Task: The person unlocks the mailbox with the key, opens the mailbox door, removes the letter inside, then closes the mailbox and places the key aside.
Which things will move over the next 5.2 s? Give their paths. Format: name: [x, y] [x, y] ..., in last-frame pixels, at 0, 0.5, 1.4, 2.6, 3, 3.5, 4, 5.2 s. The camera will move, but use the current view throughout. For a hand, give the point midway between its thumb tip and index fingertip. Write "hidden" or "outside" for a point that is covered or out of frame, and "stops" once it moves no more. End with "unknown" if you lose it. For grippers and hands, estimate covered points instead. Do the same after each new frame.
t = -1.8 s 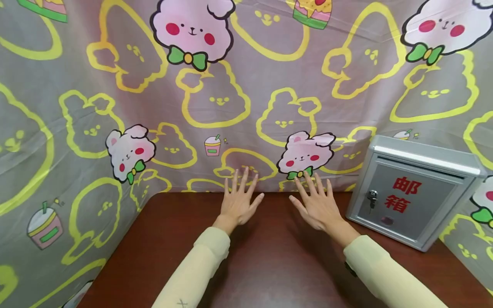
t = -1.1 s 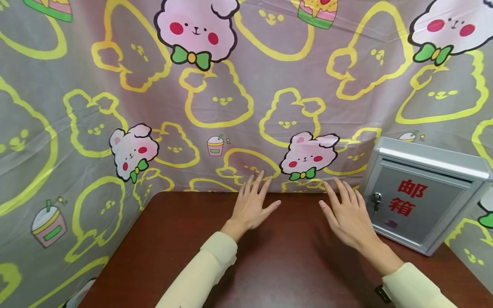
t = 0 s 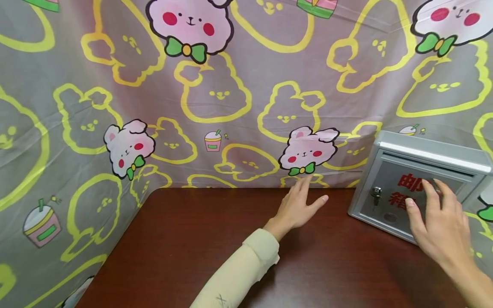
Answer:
silver metal mailbox with red characters: [420, 187] [420, 187] [420, 187] [419, 189] [418, 189] [417, 189] [418, 190] [411, 168]
left hand: [320, 185] [335, 184] [348, 175] [371, 177] [372, 175] [370, 173] [370, 174] [355, 155]
right hand: [420, 190] [453, 196] [457, 202] [453, 209] [453, 207] [446, 203] [445, 207] [436, 185]

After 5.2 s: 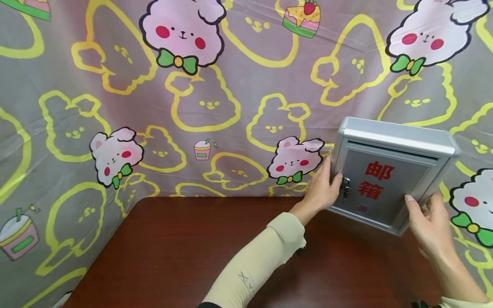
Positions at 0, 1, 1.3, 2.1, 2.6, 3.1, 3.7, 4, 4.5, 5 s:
silver metal mailbox with red characters: [388, 175] [315, 162] [298, 162] [268, 167] [263, 176] [262, 182] [261, 187] stops
left hand: [338, 164] [276, 155] [260, 157] [233, 165] [229, 175] [229, 182] [229, 188] [229, 188] [229, 188] [225, 188]
right hand: [411, 191] [340, 172] [324, 166] [294, 170] [289, 178] [287, 187] [287, 191] [288, 190] [290, 191] [297, 194]

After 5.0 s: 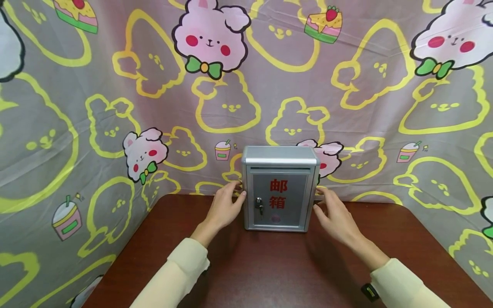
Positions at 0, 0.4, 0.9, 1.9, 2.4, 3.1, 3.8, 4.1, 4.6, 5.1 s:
left hand: [244, 188] [240, 167] [254, 144] stops
right hand: [315, 196] [309, 205] [276, 206] [260, 210] stops

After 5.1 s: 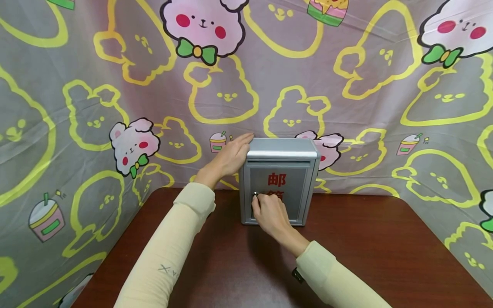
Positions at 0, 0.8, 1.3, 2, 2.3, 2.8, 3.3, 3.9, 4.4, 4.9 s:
small bunch of keys: [256, 196] [256, 199] [257, 203] [261, 213] [262, 216] [265, 219] [270, 224] [277, 228] [283, 232] [284, 233]
right hand: [256, 205] [257, 209] [259, 212] [263, 219] [265, 221] [269, 224] [273, 228] [278, 231] [283, 231] [285, 232]

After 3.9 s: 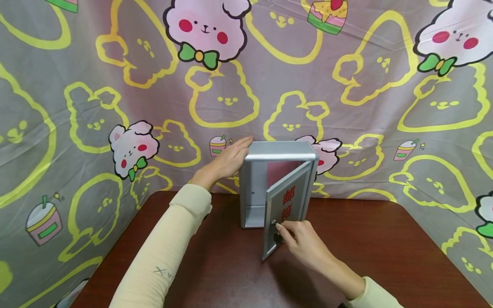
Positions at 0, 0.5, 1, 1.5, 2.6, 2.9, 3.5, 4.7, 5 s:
small bunch of keys: [277, 232] [283, 235] [284, 236] [289, 239] [303, 244] [308, 244] [314, 244] [328, 244] [332, 244]
right hand: [278, 234] [283, 234] [285, 236] [290, 237] [303, 241] [307, 241] [312, 240] [324, 239] [325, 237]

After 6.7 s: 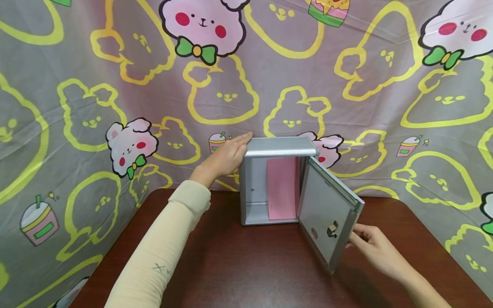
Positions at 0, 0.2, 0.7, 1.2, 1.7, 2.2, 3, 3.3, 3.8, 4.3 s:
left hand: [249, 138] [249, 139] [249, 138] [249, 138] [249, 137] [241, 137] [266, 184] [271, 196] [273, 198] [272, 193]
right hand: [338, 232] [340, 231] [345, 229] [348, 228] [347, 226] [344, 227] [344, 226] [345, 226] [345, 228] [344, 232]

